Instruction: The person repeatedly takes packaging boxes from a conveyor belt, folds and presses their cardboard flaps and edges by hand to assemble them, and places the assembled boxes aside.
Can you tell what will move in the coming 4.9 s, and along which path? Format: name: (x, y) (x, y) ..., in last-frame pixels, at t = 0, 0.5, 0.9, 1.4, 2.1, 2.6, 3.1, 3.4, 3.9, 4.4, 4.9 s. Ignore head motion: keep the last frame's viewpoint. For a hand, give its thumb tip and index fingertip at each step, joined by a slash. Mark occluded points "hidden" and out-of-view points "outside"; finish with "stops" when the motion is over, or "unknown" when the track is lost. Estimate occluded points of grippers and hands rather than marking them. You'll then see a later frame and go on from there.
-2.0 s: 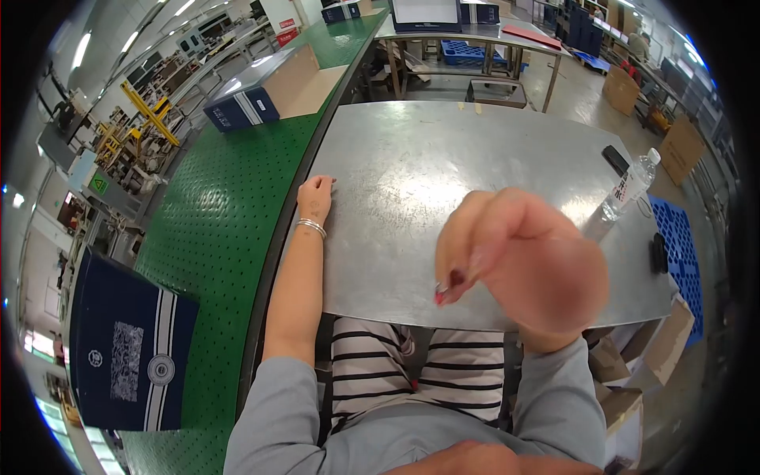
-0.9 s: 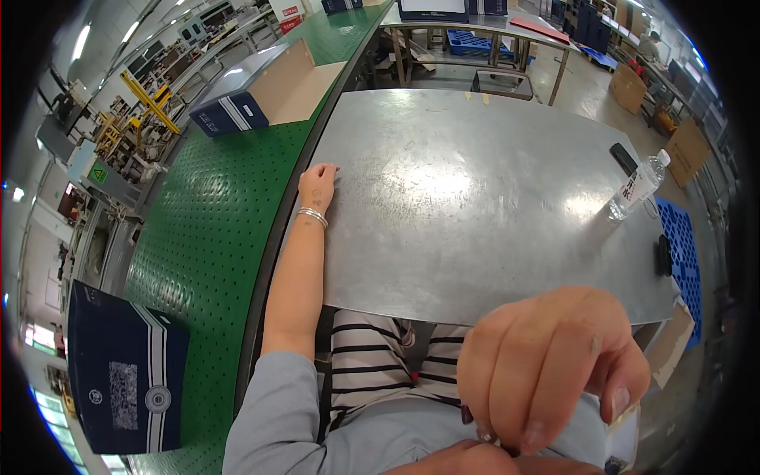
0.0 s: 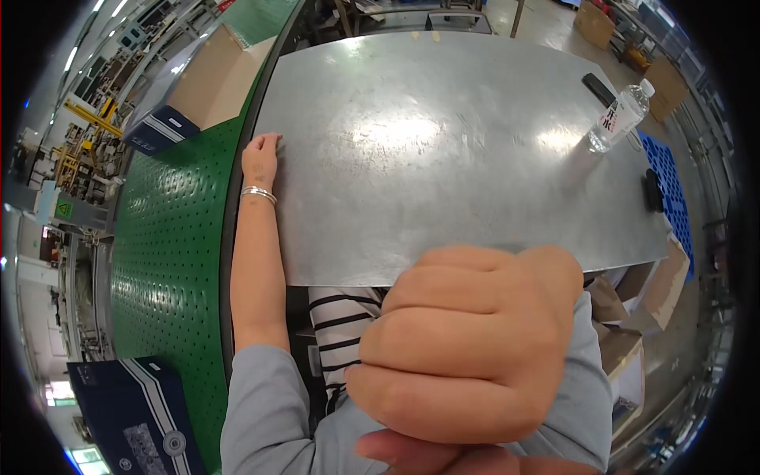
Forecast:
navy blue packaging box with clear window: (188, 93) (188, 93) (188, 93) (188, 93) (167, 135) (188, 130) (332, 109) (300, 117) (295, 115) (304, 112) (269, 103)
left hand: (274, 137)/(280, 139) (284, 136)/(287, 140) (302, 135)/(303, 141) (284, 126)/(279, 132) (152, 160)/(165, 168) (143, 214)/(153, 199) (243, 148)/(257, 126) (192, 160)/(207, 128) (181, 154)/(197, 124) (188, 146)/(206, 118) (190, 161)/(206, 143)
right hand: (363, 413)/(355, 372) (673, 238)/(616, 222) (642, 235)/(607, 222) (606, 215)/(574, 208) (568, 199)/(549, 193) (578, 142)/(535, 127) (488, 100)/(475, 107) (481, 114)/(471, 116) (456, 119)/(464, 128) (456, 166)/(470, 172) (438, 143)/(446, 147)

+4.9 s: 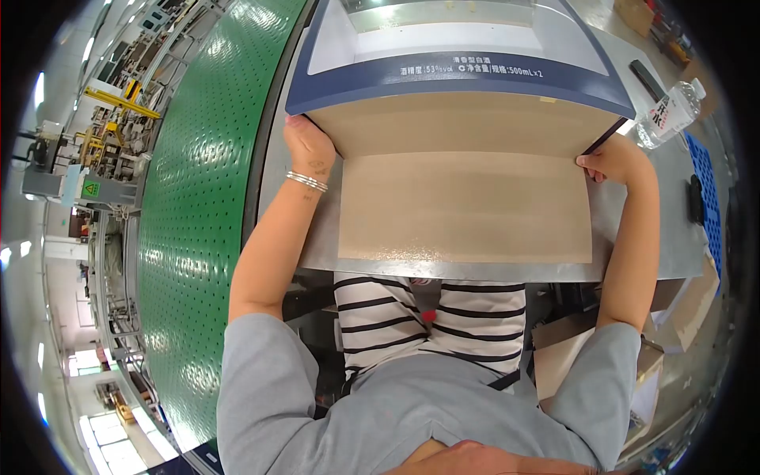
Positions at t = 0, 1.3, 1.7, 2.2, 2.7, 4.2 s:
navy blue packaging box with clear window: (457, 71) (452, 58) (438, 53) (388, 57) (371, 80) (355, 48)
left hand: (299, 115)/(314, 94) (407, 84)/(343, 35) (410, 74)/(337, 38) (324, 97)/(291, 56) (245, 142)/(260, 125) (395, 51)/(375, 6)
right hand: (587, 164)/(594, 171) (444, 66)/(416, 19) (530, 46)/(526, 17) (459, 9)/outside (526, 113)/(566, 105) (437, 18)/outside

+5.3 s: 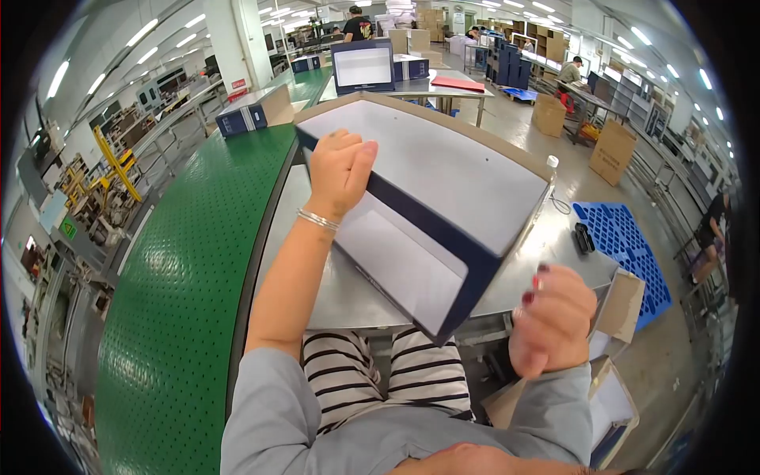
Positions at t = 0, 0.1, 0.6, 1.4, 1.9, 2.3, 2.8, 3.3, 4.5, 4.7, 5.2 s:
navy blue packaging box with clear window: (422, 208) (423, 208) (415, 203) (426, 215) (398, 171) (379, 137) (352, 99) (366, 120) (56, 253) stops
left hand: (386, 159)/(380, 166) (406, 180)/(397, 184) (484, 264)/(451, 254) (287, 171)/(296, 157) (406, 200)/(394, 173) (370, 132)/(352, 140) (321, 109)/(318, 126) unknown
right hand: (509, 325)/(502, 307) (499, 282)/(492, 259) (477, 241)/(477, 241) (481, 218)/(486, 178) (457, 150)/(458, 160) (483, 126)/(491, 142) (509, 165)/(480, 147) (546, 134)/(482, 137) (404, 189)/(407, 191) (410, 193)/(412, 193) (417, 206)/(414, 206)

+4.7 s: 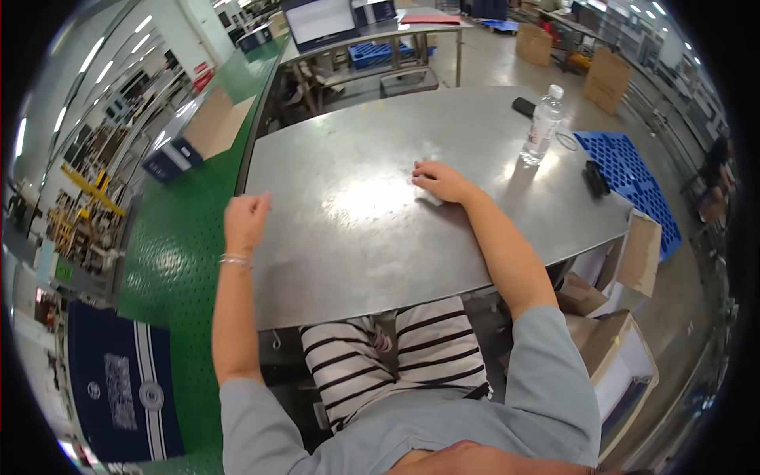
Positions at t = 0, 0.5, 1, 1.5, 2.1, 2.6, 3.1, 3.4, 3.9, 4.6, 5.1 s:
navy blue packaging box with clear window: (188, 135) (188, 135) (188, 135) (188, 135) (188, 135) (188, 135) (188, 135) (188, 135) (188, 135) (163, 197) (166, 204)
left hand: (262, 199)/(257, 206) (317, 214)/(317, 226) (311, 218)/(315, 225) (316, 209)/(319, 214) (322, 215)/(321, 221) (318, 215)/(317, 221) (313, 208)/(312, 211) (317, 206)/(317, 210) (250, 189)/(252, 187) (152, 214)/(164, 219) (165, 211)/(178, 223)
right hand: (415, 178)/(417, 175) (424, 188)/(421, 187) (423, 183)/(423, 184) (421, 176)/(419, 172) (437, 188)/(438, 167) unknown

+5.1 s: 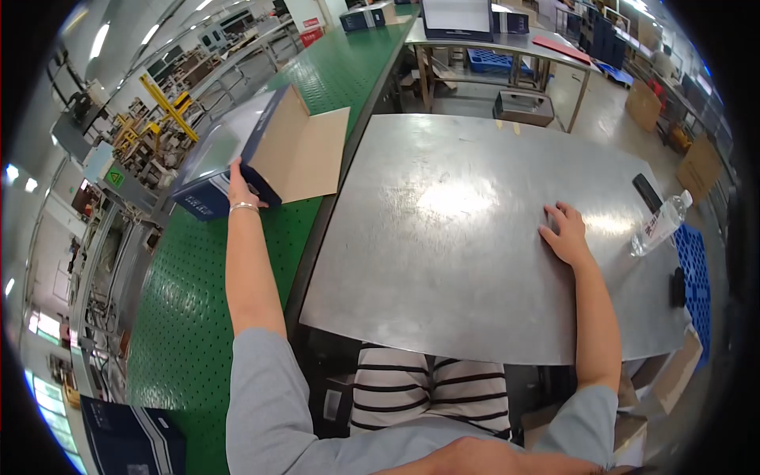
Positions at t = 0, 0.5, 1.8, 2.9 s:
navy blue packaging box with clear window: (241, 152) (289, 142) (601, 262) (563, 239)
left hand: (237, 157)/(249, 174) (220, 210)/(236, 199) (361, 211)/(378, 206) (367, 223)/(376, 213)
right hand: (546, 234)/(549, 213) (550, 226)/(555, 210) (615, 256)/(614, 257) (588, 286)/(593, 287)

